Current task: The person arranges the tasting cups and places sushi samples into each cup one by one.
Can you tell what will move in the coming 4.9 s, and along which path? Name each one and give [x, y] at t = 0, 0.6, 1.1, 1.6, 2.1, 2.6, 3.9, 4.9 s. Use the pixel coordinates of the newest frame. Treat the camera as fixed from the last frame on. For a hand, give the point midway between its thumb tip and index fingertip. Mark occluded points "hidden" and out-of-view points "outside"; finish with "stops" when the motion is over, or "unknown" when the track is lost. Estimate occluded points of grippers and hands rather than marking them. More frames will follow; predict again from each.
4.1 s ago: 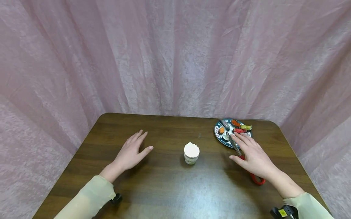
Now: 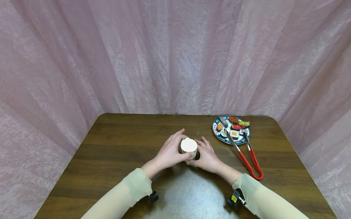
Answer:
green paper tasting cup: [189, 146] [165, 131] [138, 125] [132, 124] stops
left hand: [189, 146] [165, 132] [138, 125] [131, 122] [132, 122] [129, 118] [179, 145] [188, 150]

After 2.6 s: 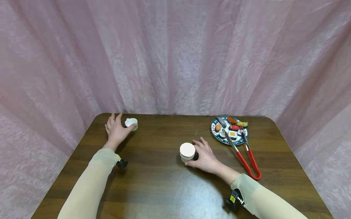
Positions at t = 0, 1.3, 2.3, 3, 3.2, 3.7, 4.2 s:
left hand: [128, 118] [178, 145] [187, 150] stops

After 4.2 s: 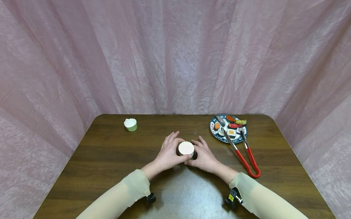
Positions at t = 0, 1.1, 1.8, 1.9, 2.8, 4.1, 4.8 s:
white patterned paper tasting cup: [186, 150] [187, 147] [177, 132] [175, 131] [156, 129] [148, 124] [147, 124]
left hand: [186, 149] [187, 146] [178, 133] [175, 131] [156, 128] [147, 123] [152, 116]

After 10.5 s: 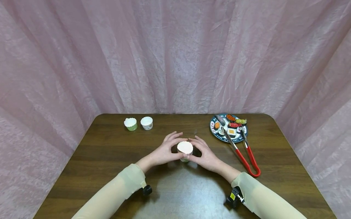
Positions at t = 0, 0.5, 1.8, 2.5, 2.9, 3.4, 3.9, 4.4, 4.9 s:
pink paper tasting cup: [185, 149] [185, 150] [174, 132] [165, 120] [163, 120] stops
left hand: [185, 147] [185, 149] [174, 133] [165, 120] [163, 119] [164, 121] [163, 120] [163, 120] [164, 113]
right hand: [185, 150] [183, 153] [183, 156] stops

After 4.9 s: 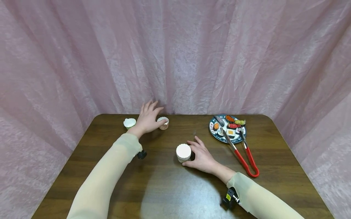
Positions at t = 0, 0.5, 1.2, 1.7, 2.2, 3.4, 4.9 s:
pale scalloped paper tasting cup: [184, 152] [184, 152] [184, 152] [184, 152] [183, 152] [183, 151] [178, 139]
left hand: [164, 114] [165, 114] [174, 130] [180, 149] [183, 152] [183, 151] [177, 139]

